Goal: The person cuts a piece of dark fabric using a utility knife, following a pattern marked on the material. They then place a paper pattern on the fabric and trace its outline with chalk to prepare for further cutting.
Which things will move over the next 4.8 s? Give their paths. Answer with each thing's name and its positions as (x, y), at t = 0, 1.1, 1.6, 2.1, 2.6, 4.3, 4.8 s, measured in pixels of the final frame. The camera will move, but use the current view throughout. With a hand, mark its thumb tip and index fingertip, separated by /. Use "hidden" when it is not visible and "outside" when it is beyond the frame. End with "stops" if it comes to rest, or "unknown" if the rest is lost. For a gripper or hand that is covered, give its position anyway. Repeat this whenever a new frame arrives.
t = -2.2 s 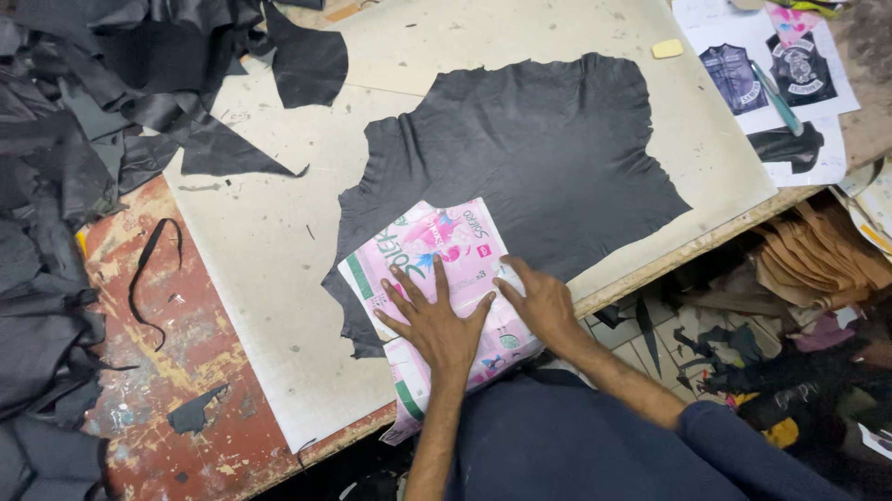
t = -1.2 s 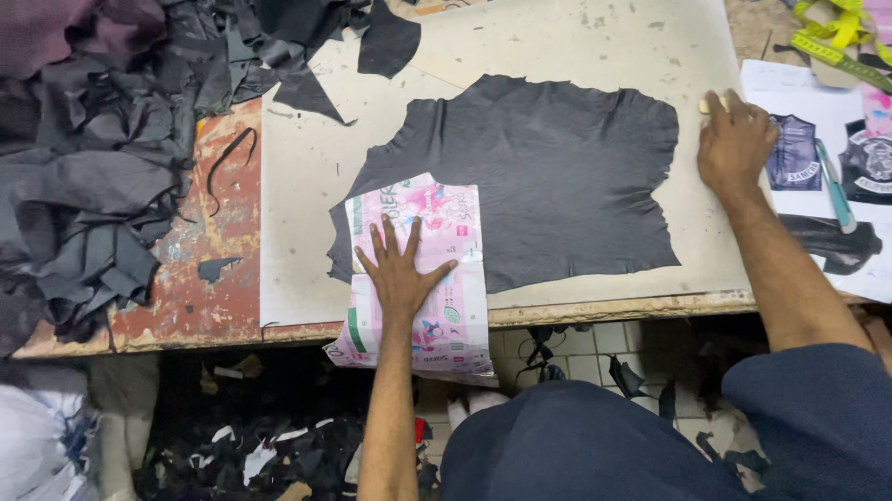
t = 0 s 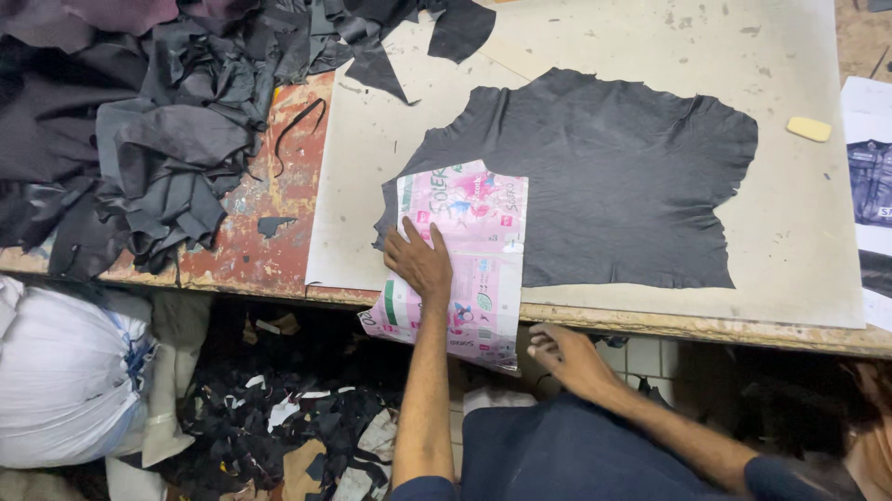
pink printed paper pattern: (453, 267) outside outside outside outside hidden hidden
left hand: (433, 225)/(403, 218) (575, 294)/(565, 247) (463, 161)/(459, 130) (453, 151)/(444, 151) (449, 147)/(441, 151) (421, 258)/(389, 232) (386, 256)/(369, 239)
right hand: (535, 348)/(537, 328) (705, 46)/(725, 13) (518, 292)/(500, 232) (534, 274)/(501, 227) (545, 164)/(578, 111) unknown

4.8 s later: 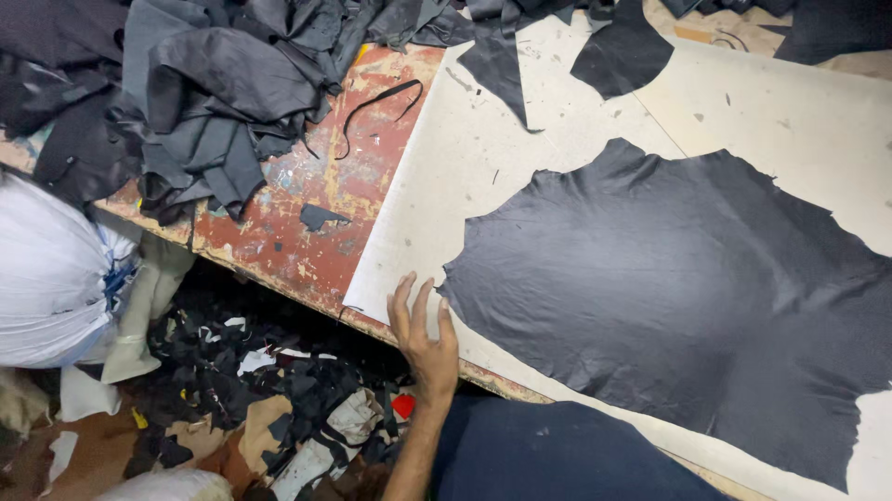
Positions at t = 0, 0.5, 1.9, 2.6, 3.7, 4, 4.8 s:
cream cardboard pattern: hidden hidden (570, 155) (561, 152) (543, 153) (543, 151) (531, 133)
left hand: (445, 301)/(432, 278) (492, 273)/(499, 248) (510, 296)/(500, 273) (500, 294)/(504, 264) (488, 293)/(493, 267) (486, 290)/(503, 252) (481, 293)/(499, 246)

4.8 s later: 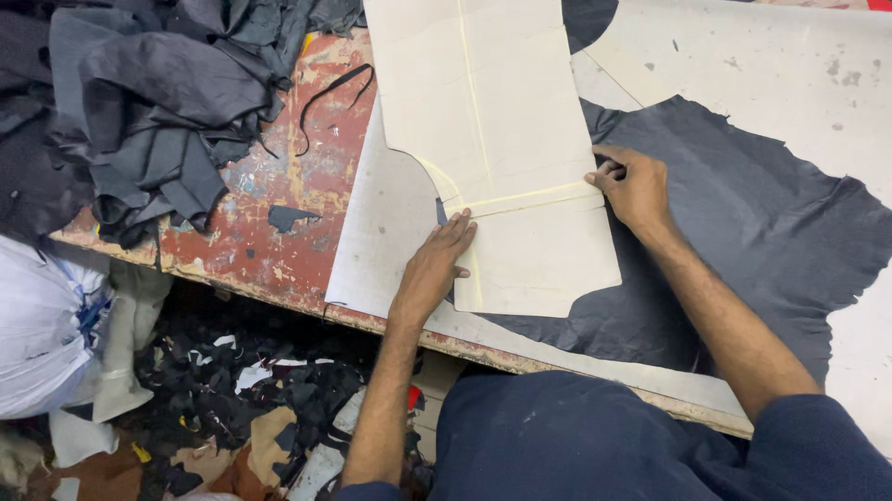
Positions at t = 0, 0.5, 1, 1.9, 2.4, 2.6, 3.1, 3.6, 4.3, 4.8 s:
pale yellow tailor's chalk: hidden hidden hidden hidden hidden hidden hidden outside outside (744, 272)
left hand: (463, 271)/(474, 223) (463, 269)/(477, 224) (460, 264)/(486, 229) (461, 263)/(480, 212) stops
right hand: (589, 176)/(597, 147) (588, 179)/(595, 149) (572, 247)/(572, 210) (591, 264)/(589, 238) (584, 261)/(584, 234) (585, 263)/(584, 236) (585, 262)/(585, 237) (583, 265)/(582, 238) outside unknown

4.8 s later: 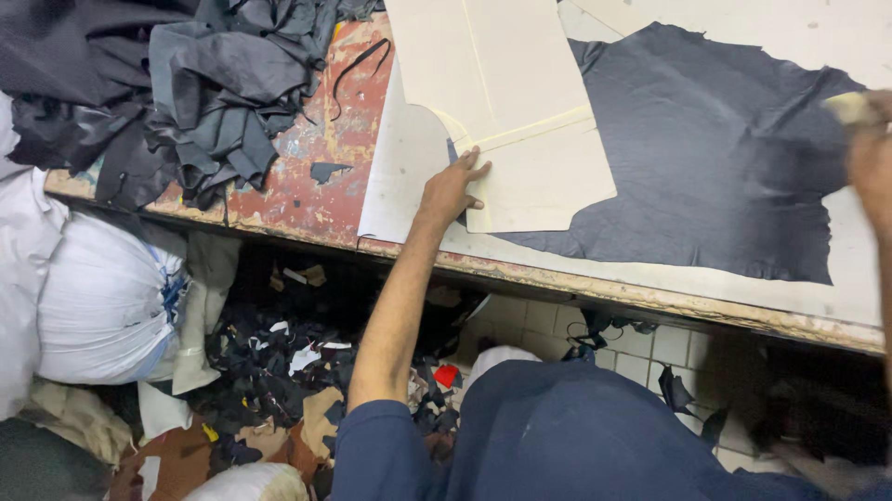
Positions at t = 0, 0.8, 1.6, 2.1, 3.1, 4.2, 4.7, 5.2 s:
pale yellow tailor's chalk: (735, 171) (497, 232) (647, 229) (620, 217) (586, 259) (595, 111) (646, 234) (812, 221)
left hand: (477, 210)/(491, 162) (489, 212)/(503, 163) (477, 206)/(495, 165) (511, 190)/(592, 185) (526, 195)/(602, 194) (511, 192)/(579, 192) (512, 189)/(580, 191) (491, 204)/(577, 183)

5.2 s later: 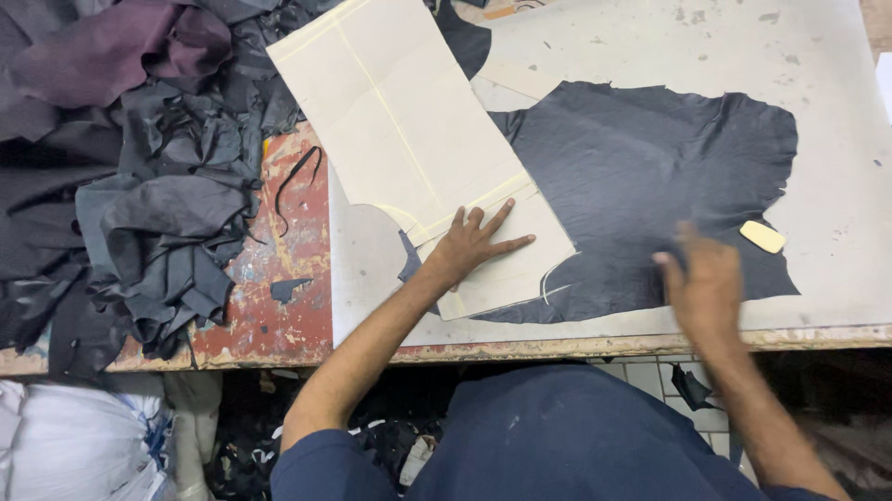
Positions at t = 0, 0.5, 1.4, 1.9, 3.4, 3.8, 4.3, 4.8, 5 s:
cream cardboard pattern: (415, 156) (415, 148) (415, 145) (418, 143) (430, 145) stops
pale yellow tailor's chalk: (762, 237) (762, 237) (762, 237) (762, 237) (762, 237) (762, 237) (762, 237) (758, 240) (720, 247)
left hand: (460, 273)/(535, 237) (449, 288)/(508, 234) (459, 297)/(517, 242) (461, 296)/(520, 240) (463, 283)/(522, 239) (461, 282)/(522, 238) (455, 289)/(540, 239) stops
right hand: (657, 260)/(682, 225) (558, 260)/(575, 224) (583, 253)/(589, 245) (588, 251)/(592, 244) (591, 254)/(596, 245) (588, 254)/(591, 246) (637, 250)/(637, 238) (767, 253)/(775, 237) (724, 256)/(732, 247)

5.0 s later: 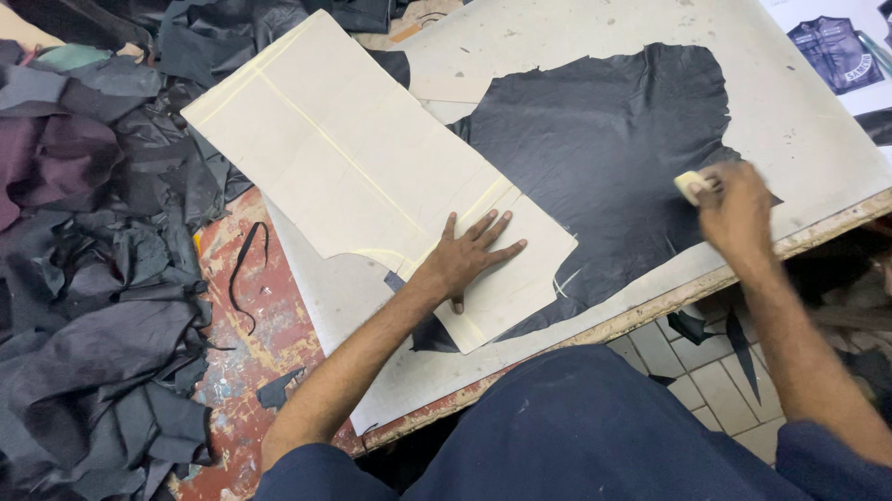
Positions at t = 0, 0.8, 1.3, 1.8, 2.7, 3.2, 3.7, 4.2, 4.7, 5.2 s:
pale yellow tailor's chalk: (693, 185) (567, 243) (567, 243) (615, 228) (507, 334) (481, 345) (621, 270) (585, 262) (563, 293) (587, 241)
left hand: (457, 318)/(527, 242) (457, 319)/(530, 247) (460, 320)/(527, 244) (458, 318)/(532, 248) (459, 312)/(533, 246) (459, 314)/(534, 250) (461, 311)/(540, 259) (494, 284)/(561, 260) (505, 292)/(575, 261) (509, 293)/(577, 262)
right hand: (693, 193)/(696, 183) (566, 242)/(569, 234) (569, 245)/(572, 237) (615, 228)/(620, 222) (528, 332)/(514, 326) (510, 345)/(487, 338) (630, 280)/(627, 258) (591, 265)/(601, 251) (568, 298)/(572, 281) (595, 257)/(590, 229)

